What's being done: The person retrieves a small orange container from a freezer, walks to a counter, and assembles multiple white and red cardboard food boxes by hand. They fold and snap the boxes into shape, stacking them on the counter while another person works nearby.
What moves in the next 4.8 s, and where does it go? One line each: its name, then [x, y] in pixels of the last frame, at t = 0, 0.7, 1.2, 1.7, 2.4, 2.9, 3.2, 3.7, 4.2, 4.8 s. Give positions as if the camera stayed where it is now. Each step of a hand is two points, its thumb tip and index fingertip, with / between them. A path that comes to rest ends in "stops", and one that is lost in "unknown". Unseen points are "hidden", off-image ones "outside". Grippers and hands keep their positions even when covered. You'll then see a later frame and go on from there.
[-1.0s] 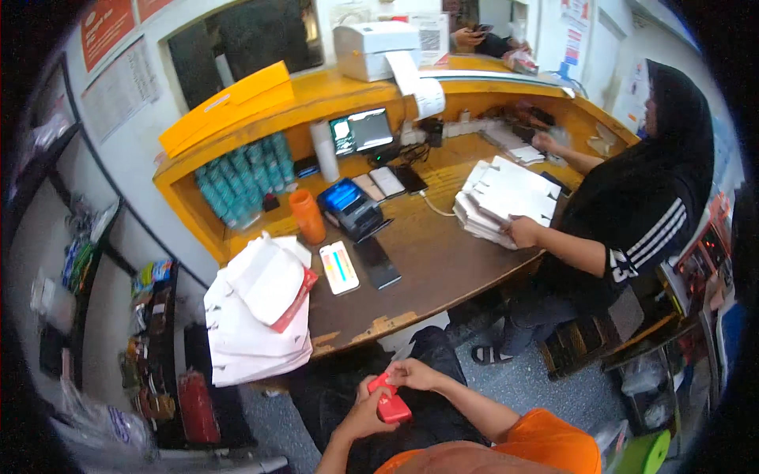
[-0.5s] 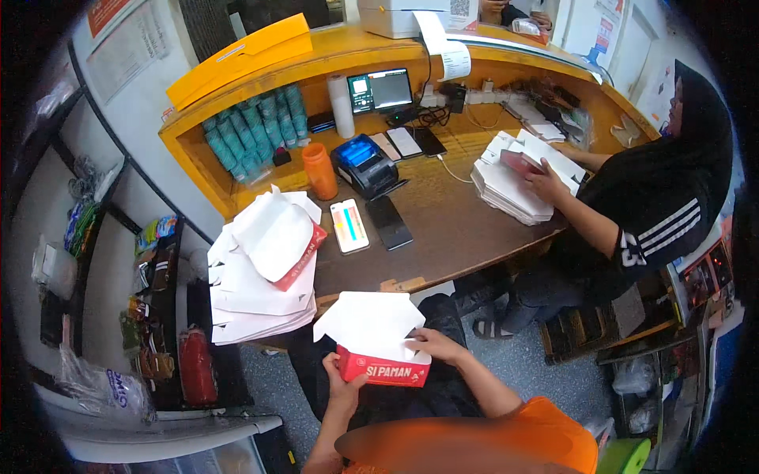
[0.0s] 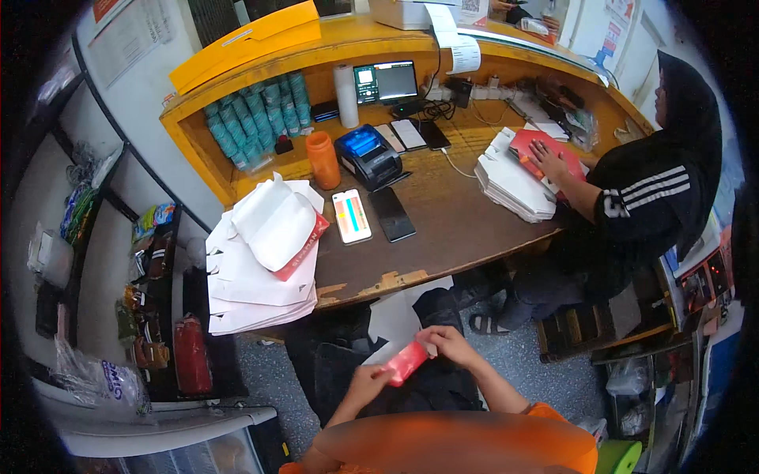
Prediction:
red and white cardboard food box: [401, 353] [392, 370] [387, 357] [406, 369] [376, 379] [393, 357] [447, 322] [491, 301] [387, 354] [395, 360]
left hand: [396, 375]/[389, 379] [393, 377]/[390, 380] [413, 383]/[407, 383] [380, 355]/[386, 355] [360, 369]/[358, 366] [312, 351]/[320, 346] [323, 282]/[313, 263] [284, 281]/[279, 270] [260, 291]/[261, 271] [310, 270]/[296, 275]
right hand: [425, 337]/[418, 337] [401, 371]/[393, 360] [408, 370]/[405, 364] [441, 365]/[424, 361] [397, 373]/[390, 331] [442, 376]/[433, 319] [511, 329]/[467, 314] [525, 329]/[483, 314] [438, 343]/[409, 354] [456, 345]/[423, 334]

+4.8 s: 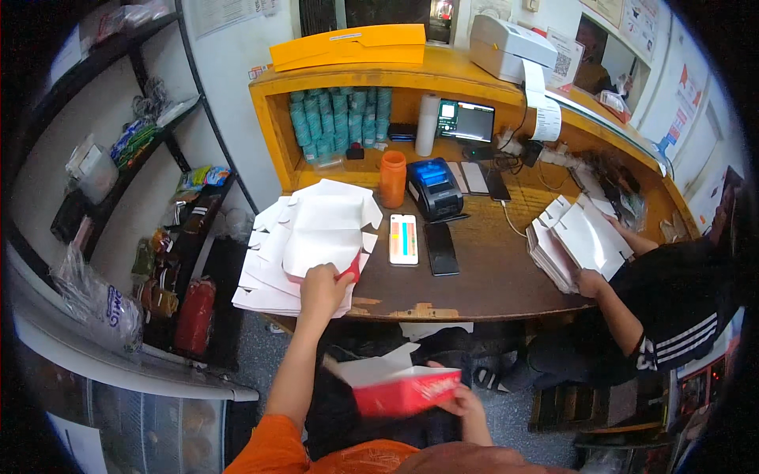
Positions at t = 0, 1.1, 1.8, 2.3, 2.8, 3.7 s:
red and white cardboard food box: [401, 385] [430, 343] [431, 350] [441, 315] [301, 238] [310, 229]
red and white cardboard food box: [326, 237] [316, 247] [308, 247] [317, 241] [315, 278] [331, 260]
left hand: [350, 277]/[335, 278] [334, 285]/[321, 292] [323, 283]/[313, 289] [324, 283]/[318, 287] [317, 292]/[303, 280] [313, 271]/[303, 266]
right hand: [463, 387]/[435, 368] [485, 378]/[478, 339] [499, 378]/[480, 343] [501, 359]/[481, 320] [321, 275]/[327, 230] [333, 279]/[325, 275]

